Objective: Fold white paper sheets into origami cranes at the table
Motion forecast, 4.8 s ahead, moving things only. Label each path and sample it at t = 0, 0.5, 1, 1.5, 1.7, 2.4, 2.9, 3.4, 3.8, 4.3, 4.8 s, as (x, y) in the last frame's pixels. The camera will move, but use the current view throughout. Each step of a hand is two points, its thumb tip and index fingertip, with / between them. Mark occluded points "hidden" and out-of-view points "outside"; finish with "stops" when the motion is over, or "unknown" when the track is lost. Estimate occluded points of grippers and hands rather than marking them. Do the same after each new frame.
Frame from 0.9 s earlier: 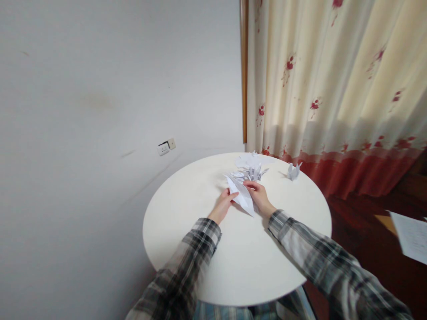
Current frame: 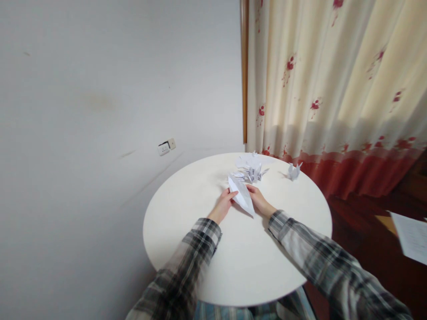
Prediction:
left hand: (238, 192)/(238, 187) (230, 184)/(237, 188) (237, 190)/(238, 190) (242, 195)/(241, 191) (242, 196)/(243, 191) (235, 192)/(237, 190) (232, 192)/(233, 190) (234, 187)/(240, 186) stops
right hand: (241, 193)/(239, 189) (242, 192)/(240, 189) (241, 194)/(240, 191) (243, 195)/(241, 191) (244, 195)/(242, 192) (252, 188)/(251, 187) (256, 185)/(255, 185) (253, 187)/(255, 183) (253, 185)/(254, 181) (249, 186)/(252, 179) (253, 186)/(252, 178)

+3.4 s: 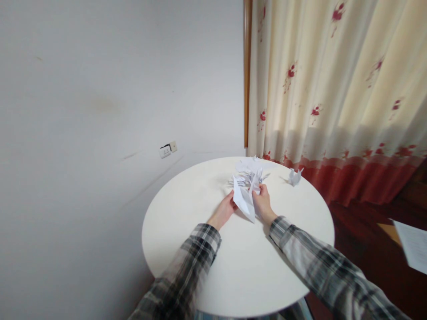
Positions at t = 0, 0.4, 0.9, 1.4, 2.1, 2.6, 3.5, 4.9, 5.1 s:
creased white origami paper: (245, 201) (246, 202) (242, 197) (243, 197) (245, 198) (236, 205) (223, 210) (231, 214) (232, 212)
left hand: (235, 191)/(240, 190) (238, 194)/(242, 193) (234, 192)/(238, 191) (235, 192)/(239, 191) (231, 190)/(233, 189) (227, 197)/(223, 196) (236, 211)/(239, 203) (225, 202)/(225, 194) (238, 210)/(241, 202)
right hand: (253, 192)/(256, 188) (254, 190)/(254, 186) (250, 191)/(253, 183) (254, 191)/(253, 183) (256, 189)/(257, 185) (253, 198)/(247, 195) (242, 221)/(235, 215) (239, 214)/(238, 203) (239, 210)/(239, 204)

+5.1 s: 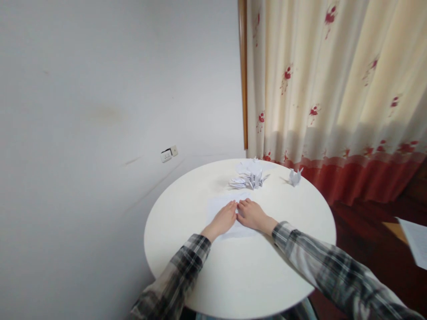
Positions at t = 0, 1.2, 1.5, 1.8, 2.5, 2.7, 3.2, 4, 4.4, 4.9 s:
left hand: (237, 215)/(240, 206) (225, 206)/(226, 199) (238, 212)/(241, 202) (228, 204)/(225, 197) (230, 207)/(228, 200) (238, 210)/(236, 201) (230, 208)/(228, 200) (235, 211)/(236, 203) (246, 226)/(240, 208) (249, 235)/(241, 209)

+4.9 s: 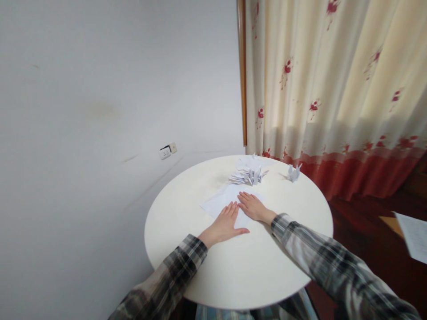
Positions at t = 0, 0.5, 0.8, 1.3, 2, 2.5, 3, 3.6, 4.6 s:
creased white origami paper: (233, 207) (233, 209) (233, 210) (233, 213) (233, 218) (232, 221) (230, 220) (226, 205) (211, 198)
left hand: (247, 232)/(239, 206) (234, 207)/(229, 198) (228, 204)/(223, 196) (236, 211)/(234, 199) (233, 205)/(229, 203) (233, 205)/(231, 196) (225, 200)/(221, 194) (218, 198)/(220, 197) (226, 203)/(227, 195)

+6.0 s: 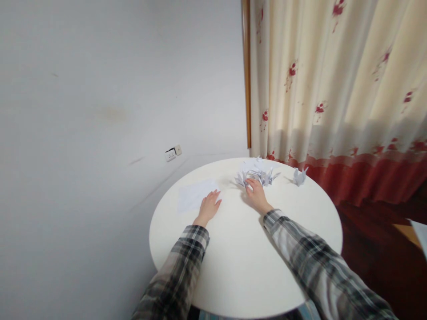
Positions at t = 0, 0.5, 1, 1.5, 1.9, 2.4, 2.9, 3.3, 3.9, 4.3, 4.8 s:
creased white origami paper: (198, 196) (177, 205) (173, 203) stops
white paper crane: (242, 181) (242, 182) (243, 190) (240, 191) (239, 194) (238, 193) (237, 191) (237, 196) stops
left hand: (218, 200)/(219, 192) (211, 198)/(205, 195) (216, 192)/(214, 190) (237, 194)/(235, 193) (240, 199)/(237, 194) (236, 199)/(233, 194) (238, 199)/(236, 190) (237, 198)/(234, 190) (236, 197)/(236, 191) (234, 196)/(235, 192) (235, 194)/(233, 193)
right hand: (248, 188)/(244, 181) (250, 187)/(246, 183) (248, 191)/(249, 189) (244, 191)/(244, 187) (243, 194)/(242, 189) (241, 196)/(242, 192) (240, 197)/(237, 190) (237, 200)/(236, 190) (238, 198)/(237, 191) (237, 196)/(236, 193) (237, 194)/(238, 197)

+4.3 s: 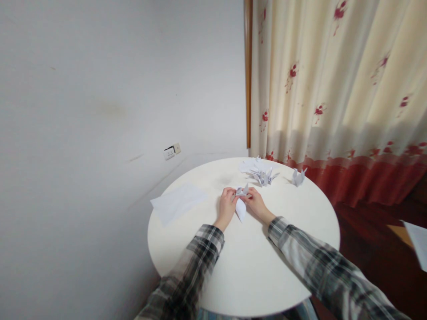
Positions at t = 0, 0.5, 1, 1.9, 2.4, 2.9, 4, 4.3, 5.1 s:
left hand: (237, 197)/(238, 193) (238, 195)/(236, 193) (234, 190)/(235, 195) (229, 193)/(231, 191) (228, 193)/(229, 193) (226, 192)/(228, 192) (239, 194)/(240, 198) (241, 195)/(241, 200) (244, 197)/(242, 203)
right hand: (241, 197)/(240, 194) (241, 195)/(241, 198) (240, 196)/(241, 199) (240, 202)/(239, 205) (240, 204)/(238, 206) (240, 205)/(239, 208) (241, 197)/(245, 199) stops

